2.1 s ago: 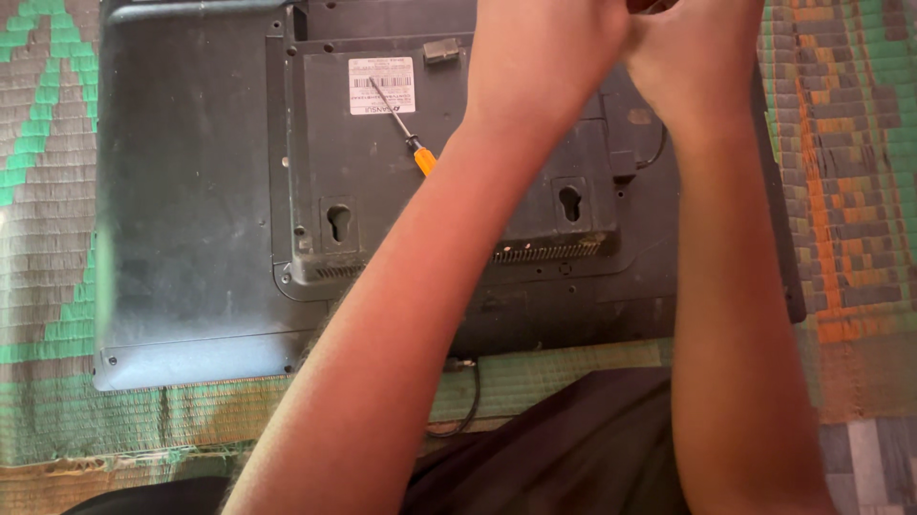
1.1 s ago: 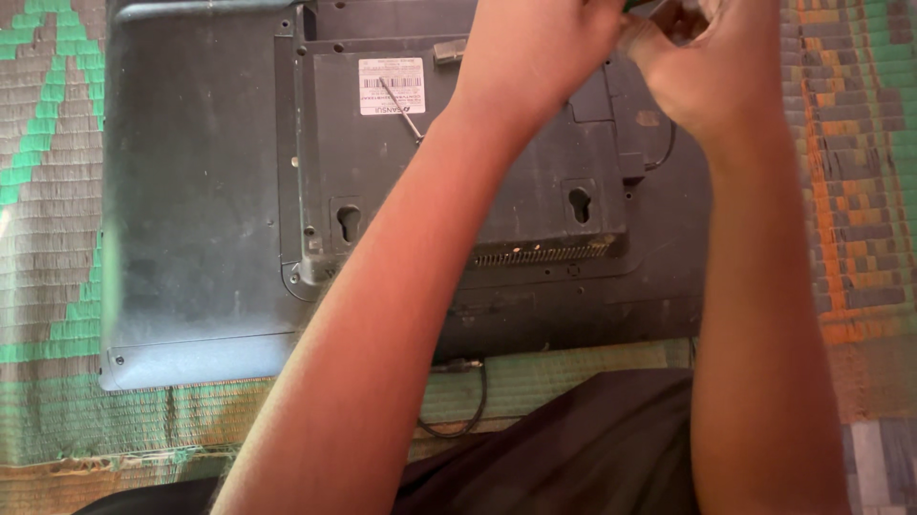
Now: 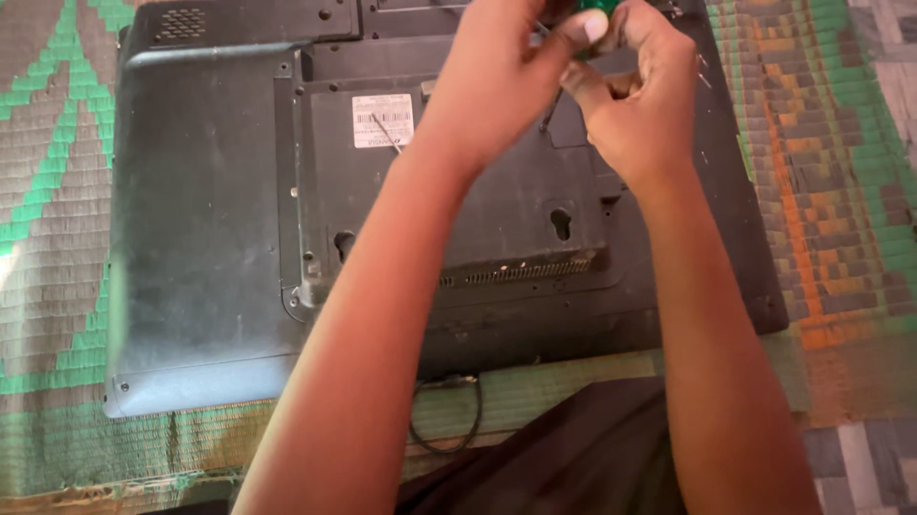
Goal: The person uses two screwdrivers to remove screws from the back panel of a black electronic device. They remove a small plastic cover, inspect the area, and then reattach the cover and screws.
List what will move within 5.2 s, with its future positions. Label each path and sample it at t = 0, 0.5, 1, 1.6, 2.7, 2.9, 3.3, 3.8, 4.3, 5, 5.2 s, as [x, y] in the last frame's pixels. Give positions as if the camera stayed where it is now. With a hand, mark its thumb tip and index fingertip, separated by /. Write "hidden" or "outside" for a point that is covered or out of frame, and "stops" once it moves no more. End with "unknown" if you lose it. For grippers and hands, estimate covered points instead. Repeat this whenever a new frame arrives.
green-handled screwdriver: [585, 40] [591, 22] [599, 26] [584, 48] [610, 75] [586, 103] [602, 160] [595, 244] [587, 248] [667, 169] [662, 162]
black flat-screen TV: [437, 179] [437, 179] [437, 179] [437, 179] [437, 179] [437, 179] [437, 179] [435, 195] [427, 196] [449, 158] [445, 152]
left hand: [598, 20]/outside [626, 0]/outside [625, 15]/[611, 7] [579, 19]/[588, 14] [323, 247]/[275, 203] [337, 295]/[282, 251] [349, 296]/[298, 270] [350, 299]/[304, 275] [346, 296]/[307, 266] [384, 269]/[376, 228] [384, 257]/[386, 219]
right hand: [573, 61]/[584, 44] [577, 41]/[583, 39] [576, 54]/[605, 44] [565, 52]/[606, 56] [568, 60]/[585, 51] [552, 122]/[587, 118] [568, 164]/[598, 170] [549, 260]/[579, 198] [541, 271]/[562, 198] [627, 182]/[655, 121] [627, 166]/[646, 118]

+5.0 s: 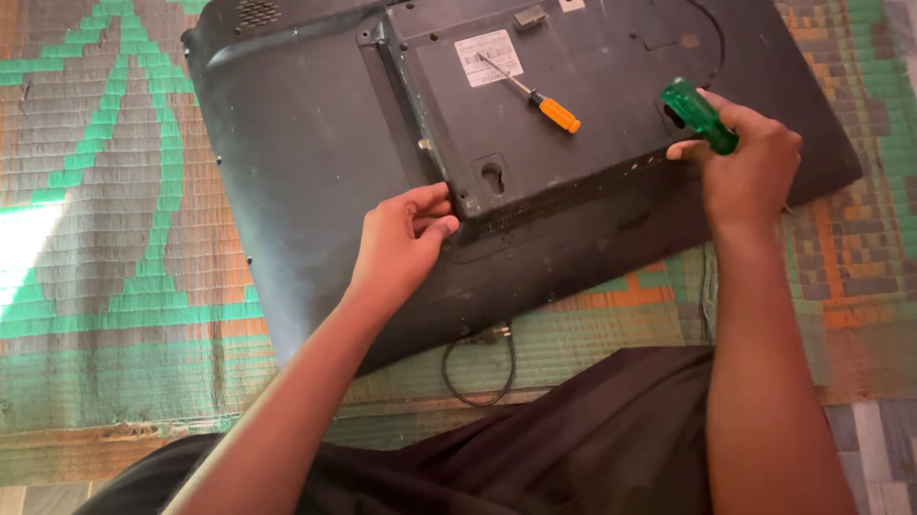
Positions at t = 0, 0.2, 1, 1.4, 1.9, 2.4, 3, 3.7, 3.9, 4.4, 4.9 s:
green-handled screwdriver: [714, 132] [710, 124] [513, 172] [479, 163] [462, 167] [449, 182] [458, 172] [457, 180] [455, 180] [459, 180] [466, 176]
left hand: [449, 220]/[441, 184] [451, 208]/[452, 175] [372, 239]/[357, 205] [385, 252]/[369, 207] [387, 249]/[371, 208] [433, 164]/[432, 141] [478, 172]/[440, 156] [469, 177]/[435, 150] [469, 180]/[432, 152] [472, 177]/[433, 151] [480, 188]/[444, 159]
right hand: [674, 146]/[704, 87] [675, 131]/[697, 83] [510, 161]/[520, 122] [467, 170]/[475, 138] [448, 178]/[456, 148] [435, 199]/[449, 164] [454, 201]/[470, 188] [450, 204]/[454, 171] [450, 206]/[455, 173] [439, 222]/[434, 155] [419, 191]/[438, 195]

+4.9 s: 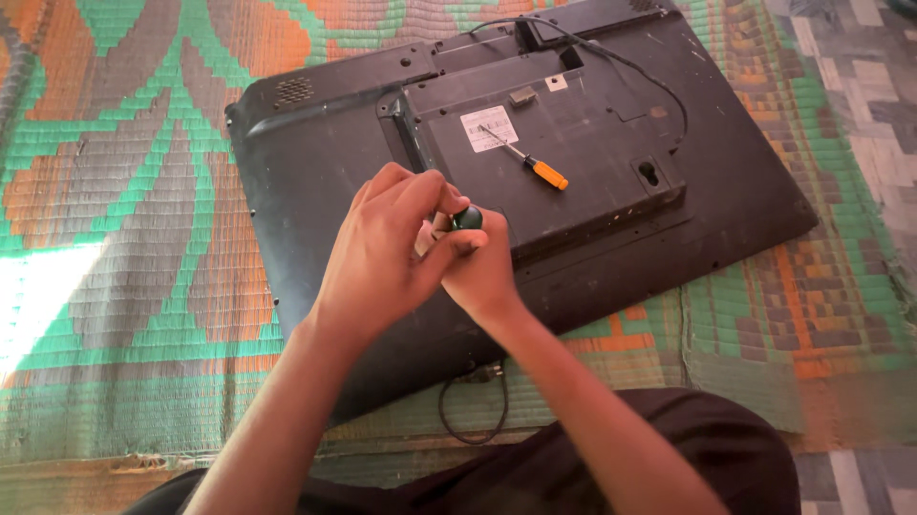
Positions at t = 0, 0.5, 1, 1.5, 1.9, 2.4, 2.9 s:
left hand: [482, 238]/[447, 210] [480, 250]/[463, 213] [471, 235]/[453, 206] [473, 242]/[468, 210] [481, 255]/[477, 213] [494, 246]/[455, 221] [495, 228]/[448, 217]
right hand: [421, 234]/[439, 238] [441, 220]/[438, 218] [426, 265]/[426, 223] [424, 219]/[428, 215] [428, 221]/[430, 209] [438, 243]/[436, 227] [456, 267]/[461, 226]

